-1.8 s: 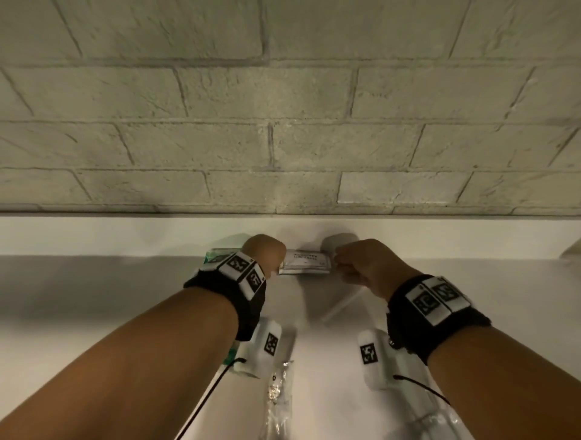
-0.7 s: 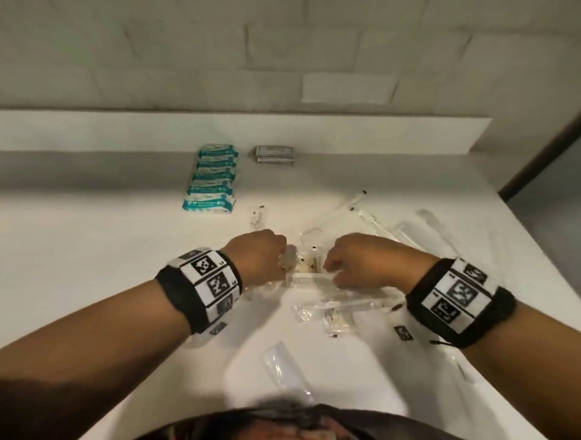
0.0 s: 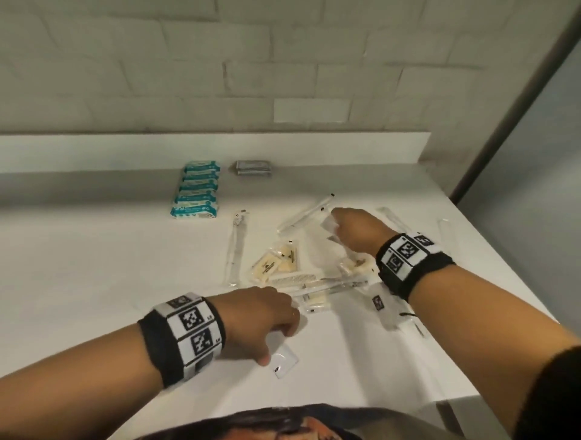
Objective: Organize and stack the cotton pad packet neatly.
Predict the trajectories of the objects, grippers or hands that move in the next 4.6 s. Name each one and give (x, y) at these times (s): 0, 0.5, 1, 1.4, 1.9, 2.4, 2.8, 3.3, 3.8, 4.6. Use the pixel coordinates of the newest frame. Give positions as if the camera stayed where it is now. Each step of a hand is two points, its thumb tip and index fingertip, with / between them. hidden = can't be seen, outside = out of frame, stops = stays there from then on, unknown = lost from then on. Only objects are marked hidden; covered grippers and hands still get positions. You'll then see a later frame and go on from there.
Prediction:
bunch of white pad packets: (282, 357) (302, 353) (376, 248) (356, 252) (342, 232) (343, 243) (340, 239) (347, 243) (334, 206) (310, 189)
left hand: (268, 364)/(286, 336) (292, 353)/(290, 338) (376, 251)/(373, 241) (361, 254)/(353, 254) (349, 236)/(346, 223) (348, 260)/(344, 242) (346, 234)/(330, 234) (360, 259)/(340, 241) (355, 215)/(340, 212) (332, 180)/(335, 171)
right hand: (336, 227)/(334, 222) (415, 307)/(426, 291) (447, 335)/(428, 301) (439, 325)/(411, 297) (415, 271)/(404, 264) (381, 237)/(383, 223) (380, 239)/(382, 222) (382, 237)/(381, 229) (389, 198)/(390, 197) (359, 193)/(354, 152)

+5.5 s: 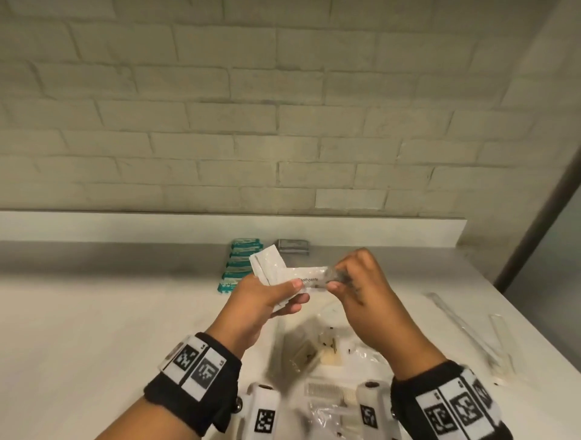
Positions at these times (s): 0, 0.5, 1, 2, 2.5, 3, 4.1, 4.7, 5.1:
bunch of white pad packets: (283, 272) (287, 278) (311, 293) (316, 281) (302, 270) (348, 276) (303, 317) (306, 318) (291, 265)
left hand: (299, 283)/(302, 276) (299, 277)/(307, 273) (327, 288)/(331, 280) (321, 285)/(327, 291) (314, 274)/(312, 265) (285, 266)/(299, 277) (322, 291)/(331, 292) (325, 284)/(335, 287) (297, 247)/(304, 246)
right hand: (327, 281)/(330, 282) (339, 269)/(341, 269) (316, 288)/(302, 275) (320, 279)/(319, 265) (344, 264)/(343, 261) (342, 284)/(342, 281) (291, 348)/(291, 244) (296, 339)/(286, 253) (297, 271)/(295, 277)

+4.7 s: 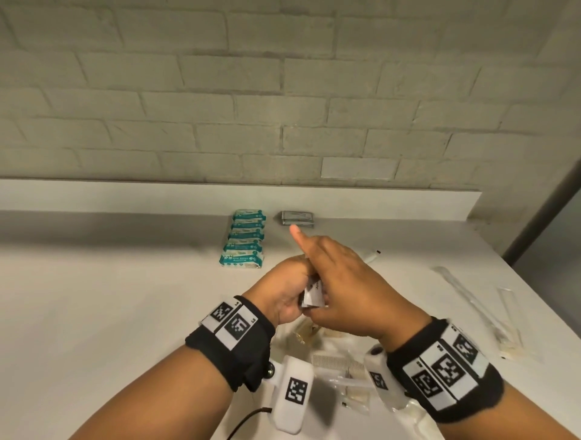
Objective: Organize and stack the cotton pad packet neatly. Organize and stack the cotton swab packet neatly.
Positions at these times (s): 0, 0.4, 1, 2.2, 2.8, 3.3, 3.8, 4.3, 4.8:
bunch of white pad packets: (313, 292) (297, 237) (304, 240) (298, 235) stops
beige packet in clear wrap: hidden hidden (311, 327) (311, 327) hidden hidden (354, 361) (362, 357) (359, 340)
beige packet in clear wrap: hidden hidden (333, 320) (333, 320) (332, 322) (365, 323) (408, 369) (418, 359) (426, 344)
left hand: (333, 257)/(344, 259) (304, 218)/(311, 216) (299, 236)/(301, 221) (302, 262)/(300, 257) (322, 338)/(317, 312) (347, 355)/(345, 346) (362, 367)/(336, 347) (372, 380)/(342, 354) (361, 353)/(337, 346)
right hand: (302, 313)/(293, 223) (304, 243)/(301, 250) (311, 239)/(311, 241) (343, 267)/(341, 253) (345, 332)/(326, 316) (373, 333)/(374, 320) (430, 402)/(420, 367) (441, 388)/(428, 355) (446, 361)/(431, 337)

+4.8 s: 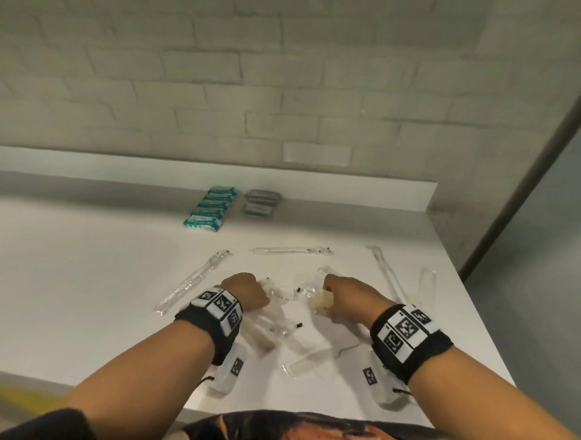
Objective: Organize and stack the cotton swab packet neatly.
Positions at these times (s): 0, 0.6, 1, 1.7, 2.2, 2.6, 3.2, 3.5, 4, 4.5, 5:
beige packet in clear wrap: (271, 290) (270, 223) (254, 221) (226, 211) (189, 225) (198, 225) (201, 222) (213, 216) (206, 217) (200, 222) (202, 212)
beige packet in clear wrap: (321, 298) (294, 218) (279, 218) (252, 220) (254, 232) (271, 267) (243, 258) stops
beige packet in clear wrap: hidden hidden hidden hidden hidden hidden (207, 219) (215, 217) (245, 221) (250, 253) (250, 253)
beige packet in clear wrap: hidden hidden hidden hidden hidden hidden hidden hidden hidden (206, 219) (217, 211)
left hand: (265, 298)/(252, 293) (290, 213)/(307, 219) (272, 221)/(282, 216) (247, 227)/(245, 211) (196, 219)/(207, 210) (203, 224)/(211, 219) (215, 214)/(223, 217) (226, 226)/(227, 215) (218, 220)/(223, 215) (210, 221)/(211, 214) (215, 207)/(224, 209)
right hand: (328, 310)/(326, 292) (294, 219)/(304, 224) (282, 224)/(292, 225) (257, 209)/(263, 196) (257, 215)/(260, 222) (272, 250)/(275, 257) (228, 221)/(223, 222) (227, 213)/(227, 209) (266, 213)/(264, 211) (259, 235)/(261, 234) (230, 216)/(229, 209)

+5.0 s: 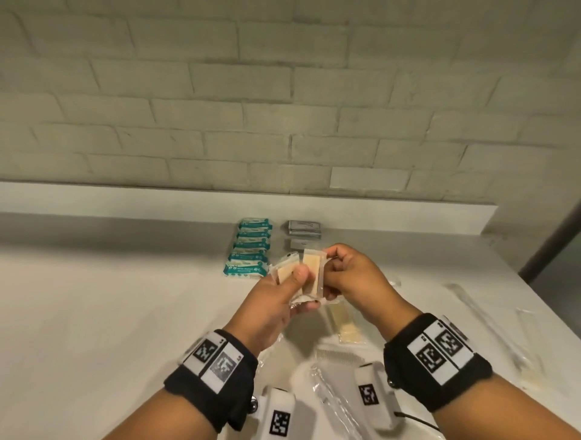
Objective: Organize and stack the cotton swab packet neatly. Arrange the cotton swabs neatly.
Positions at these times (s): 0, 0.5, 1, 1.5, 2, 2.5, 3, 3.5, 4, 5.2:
beige packet in clear wrap: (287, 274) (302, 280) (283, 291) (323, 292) (346, 311) (344, 317) (337, 304) (342, 307) (325, 269) (304, 269)
beige packet in clear wrap: (312, 273) (339, 287) (345, 314) (345, 314) hidden hidden hidden hidden hidden hidden
left hand: (306, 267)/(316, 267) (318, 295)/(321, 284) (271, 269)/(301, 271) (320, 293)/(315, 271) (331, 308)/(330, 313) (337, 322)/(336, 318) (335, 319)/(323, 278) (342, 324)/(336, 281) (325, 284)/(302, 258) (300, 250)/(280, 252)
right hand: (317, 273)/(314, 264) (341, 269)/(340, 269) (342, 293)/(340, 289) (326, 279)/(328, 278) (341, 285)/(350, 286) (340, 313)/(350, 319) (339, 315)/(340, 300) (350, 323)/(347, 308) (328, 284)/(330, 278) (320, 251)/(328, 259)

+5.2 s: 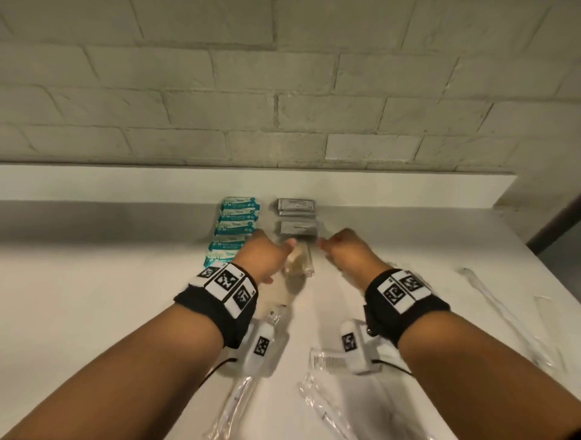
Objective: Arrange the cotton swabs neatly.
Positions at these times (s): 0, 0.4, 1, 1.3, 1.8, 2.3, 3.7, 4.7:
long clear swab packet: (250, 377) (259, 355) outside (387, 430) (450, 339) (466, 401) (376, 271) (383, 268)
long clear swab packet: hidden (367, 278) (416, 326) (495, 303) outside (501, 297) (462, 241) (462, 241)
long clear swab packet: (327, 410) (327, 410) (356, 429) (370, 412) (440, 361) (435, 405) hidden hidden
long clear swab packet: (504, 315) (504, 315) (504, 315) (504, 315) (504, 315) (500, 318) (396, 247) (406, 258)
left hand: (292, 239)/(269, 239) (294, 336)/(277, 303) outside/(344, 402) (359, 422)/(347, 416) (445, 398)/(418, 348) (451, 437)/(443, 413) (406, 321)/(375, 279) (406, 316)/(391, 285)
right hand: (316, 238)/(325, 246) (399, 298)/(387, 283) (442, 342)/(444, 343) (543, 351)/(518, 335) (579, 334)/outside (522, 333)/(534, 327) (405, 289)/(388, 260) (420, 318)/(408, 285)

